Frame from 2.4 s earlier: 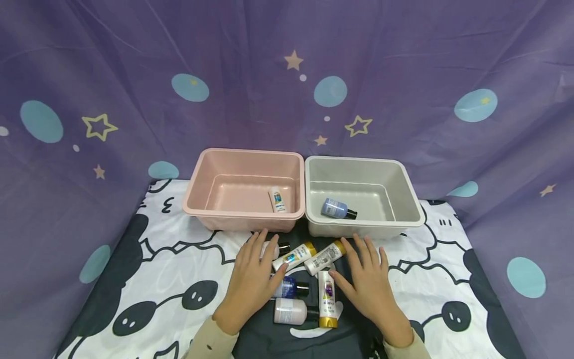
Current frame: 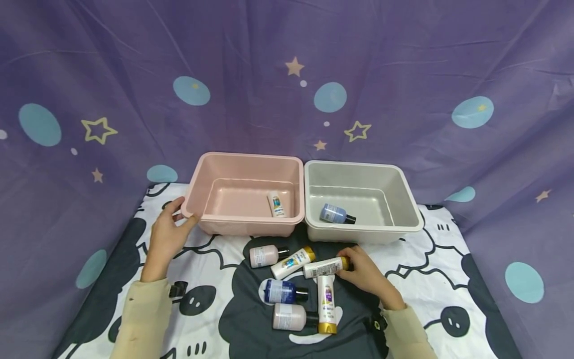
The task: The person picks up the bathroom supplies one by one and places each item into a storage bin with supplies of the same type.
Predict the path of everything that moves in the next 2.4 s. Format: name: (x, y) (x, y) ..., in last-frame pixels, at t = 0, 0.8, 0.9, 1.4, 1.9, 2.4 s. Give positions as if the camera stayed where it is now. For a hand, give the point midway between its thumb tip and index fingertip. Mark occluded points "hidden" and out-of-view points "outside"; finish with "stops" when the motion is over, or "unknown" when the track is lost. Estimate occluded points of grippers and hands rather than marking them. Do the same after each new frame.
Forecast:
white tube with gold cap: (326, 267) (327, 267) (328, 266) (327, 241) (303, 185) (264, 160)
right hand: (331, 265) (338, 261) (339, 258) (341, 234) (318, 175) (272, 149)

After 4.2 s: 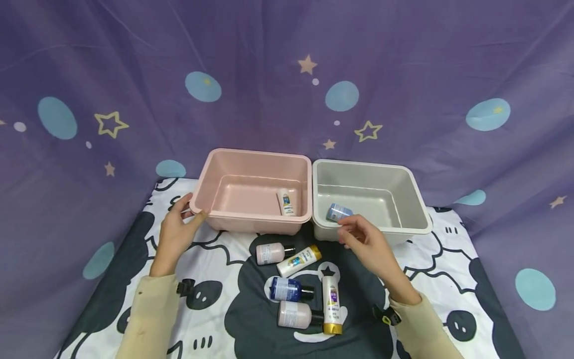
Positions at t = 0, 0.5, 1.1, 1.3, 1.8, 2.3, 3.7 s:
white tube with purple label and gold cap: (332, 304) (332, 304) (330, 304) (328, 303) (328, 302) (331, 291) (290, 169)
right hand: (331, 228) (336, 274) (321, 284) (319, 283) (318, 282) (322, 273) (284, 157)

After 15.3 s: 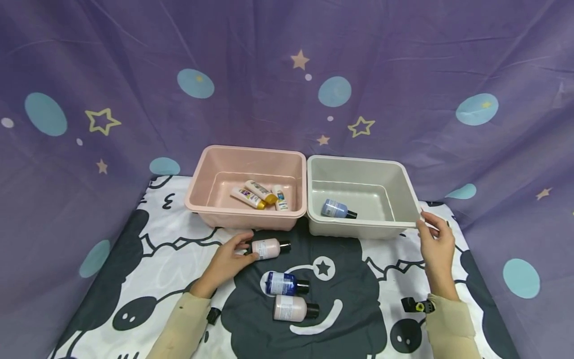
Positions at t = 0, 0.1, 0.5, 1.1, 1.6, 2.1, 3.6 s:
pink bottle with black cap: (270, 248) (270, 248) (270, 249) (271, 247) (278, 248) (295, 239) (379, 173)
left hand: (249, 243) (250, 244) (253, 245) (254, 246) (259, 243) (274, 233) (363, 164)

